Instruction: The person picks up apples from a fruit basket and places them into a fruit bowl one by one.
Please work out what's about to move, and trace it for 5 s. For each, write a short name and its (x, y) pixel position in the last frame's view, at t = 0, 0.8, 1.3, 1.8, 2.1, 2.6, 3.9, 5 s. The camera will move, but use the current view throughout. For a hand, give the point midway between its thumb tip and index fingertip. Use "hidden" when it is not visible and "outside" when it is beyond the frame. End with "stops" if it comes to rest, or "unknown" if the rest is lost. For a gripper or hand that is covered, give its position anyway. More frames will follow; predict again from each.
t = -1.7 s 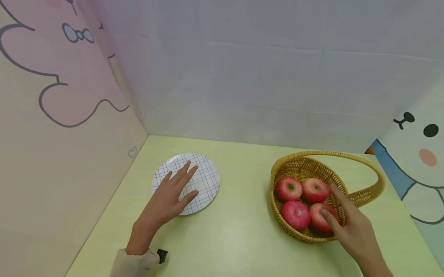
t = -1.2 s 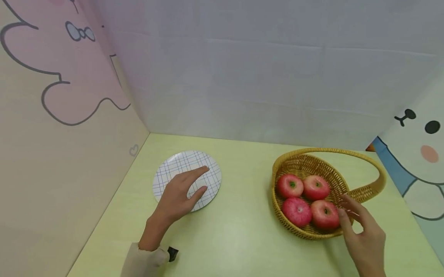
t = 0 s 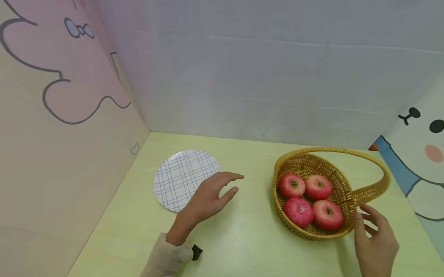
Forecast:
left hand: (240, 184) (271, 192) (283, 192) (294, 198) (298, 203) (304, 206) (308, 217) (310, 214)
right hand: (359, 208) (358, 213) (352, 212) stops

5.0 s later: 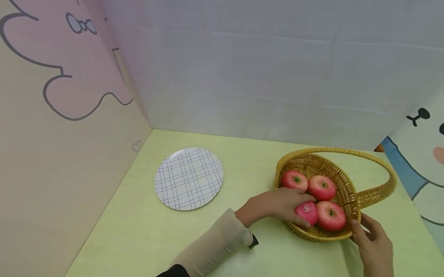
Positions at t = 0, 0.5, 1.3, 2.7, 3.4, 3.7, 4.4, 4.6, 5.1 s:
dark pink-red apple: (304, 213) (304, 208) (292, 195) (256, 178) (235, 169) (228, 170) (205, 166) (200, 165) (191, 160)
left hand: (312, 216) (312, 209) (298, 197) (262, 179) (239, 168) (232, 168) (209, 163) (204, 163) (194, 157)

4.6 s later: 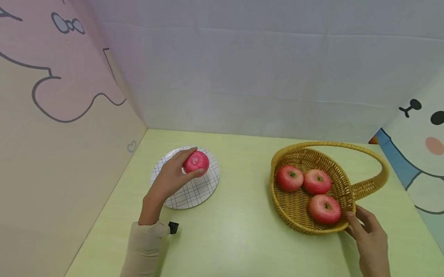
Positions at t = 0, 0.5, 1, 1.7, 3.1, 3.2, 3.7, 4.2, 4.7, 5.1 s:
dark pink-red apple: (196, 163) (187, 159) (182, 155) (170, 152) (172, 156) stops
left hand: (199, 161) (190, 156) (183, 150) (169, 146) (170, 151) (169, 152) (170, 151) (167, 146) (171, 148) (180, 152)

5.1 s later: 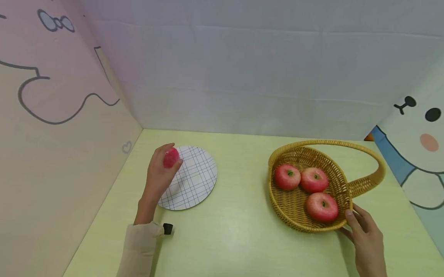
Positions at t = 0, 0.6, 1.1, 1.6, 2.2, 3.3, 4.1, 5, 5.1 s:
left hand: (176, 153) (203, 164) (221, 173) (245, 183) (273, 193) (307, 200) (317, 207) (324, 207) (324, 207)

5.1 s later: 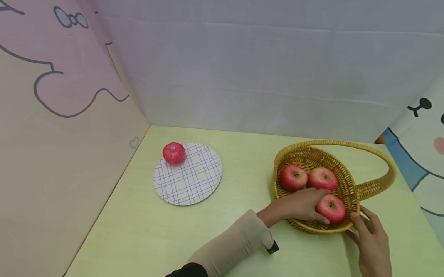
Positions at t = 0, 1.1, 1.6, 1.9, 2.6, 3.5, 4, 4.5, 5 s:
red apple with green stem: (331, 209) (332, 210) (331, 210) (332, 209) (319, 206) (286, 190) (267, 176) (246, 159) (228, 146)
left hand: (330, 209) (333, 211) (332, 211) (332, 212) (322, 207) (286, 190) (267, 175) (246, 157) (228, 145)

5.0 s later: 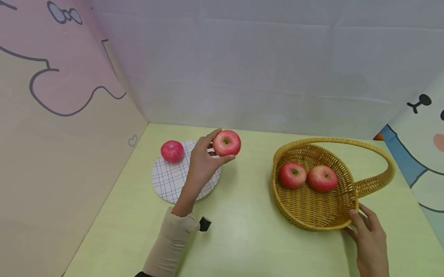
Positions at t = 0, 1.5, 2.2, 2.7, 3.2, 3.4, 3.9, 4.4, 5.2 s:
red apple with green stem: (227, 144) (203, 145) (203, 151) stops
left hand: (227, 143) (201, 142) (201, 148) (201, 149) (200, 149) (199, 148) (200, 142) (206, 140) (236, 161)

